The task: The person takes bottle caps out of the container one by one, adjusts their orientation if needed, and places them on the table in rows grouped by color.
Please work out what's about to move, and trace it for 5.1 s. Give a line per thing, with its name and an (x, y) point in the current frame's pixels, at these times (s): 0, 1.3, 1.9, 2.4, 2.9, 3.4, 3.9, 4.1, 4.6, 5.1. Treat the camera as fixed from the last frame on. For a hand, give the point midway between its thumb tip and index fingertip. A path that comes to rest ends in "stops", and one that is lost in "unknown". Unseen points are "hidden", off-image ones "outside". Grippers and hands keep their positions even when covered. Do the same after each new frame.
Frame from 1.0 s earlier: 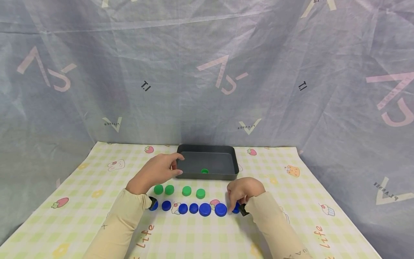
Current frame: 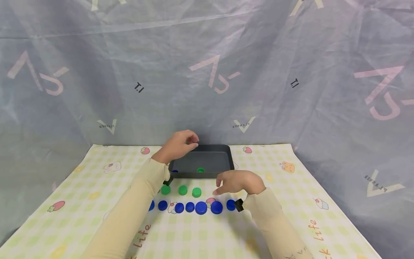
green bottle cap: (201, 170) (203, 169) (199, 167) (197, 153) (190, 157) (188, 162) (194, 166) (195, 167) (193, 168) (205, 176)
left hand: (199, 145) (200, 172) (197, 170) (197, 155) (192, 163) (186, 170) (191, 177) (193, 178) (193, 177) (189, 173)
right hand: (217, 193) (210, 196) (210, 195) (210, 195) (207, 173) (204, 166) (201, 161) (199, 163) (194, 169) (202, 178)

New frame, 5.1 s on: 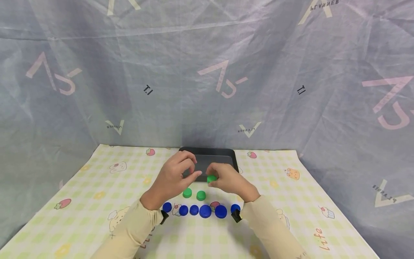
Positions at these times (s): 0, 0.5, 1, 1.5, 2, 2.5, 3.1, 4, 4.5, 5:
green bottle cap: (212, 179) (215, 194) (215, 195) (215, 194) (217, 198) stops
blue bottle cap: hidden hidden hidden hidden (179, 173) hidden hidden hidden hidden (200, 148)
left hand: (196, 175) (193, 170) (194, 172) (188, 164) (195, 151) (188, 167) (185, 170) (186, 173) (187, 167) (204, 149)
right hand: (208, 180) (212, 198) (212, 201) (211, 199) (213, 191) (211, 189) (209, 192) (206, 195) (206, 192) (211, 169)

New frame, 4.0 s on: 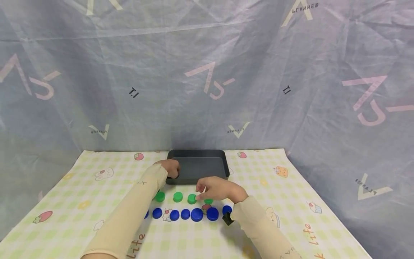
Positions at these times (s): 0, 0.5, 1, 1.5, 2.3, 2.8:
blue bottle cap: hidden hidden (190, 150) (194, 166) (197, 177) (221, 191)
left hand: (176, 176) (177, 169) (193, 151) (198, 166) (197, 177) (176, 167)
right hand: (197, 197) (197, 195) (201, 171) (203, 166) (194, 178) (217, 193)

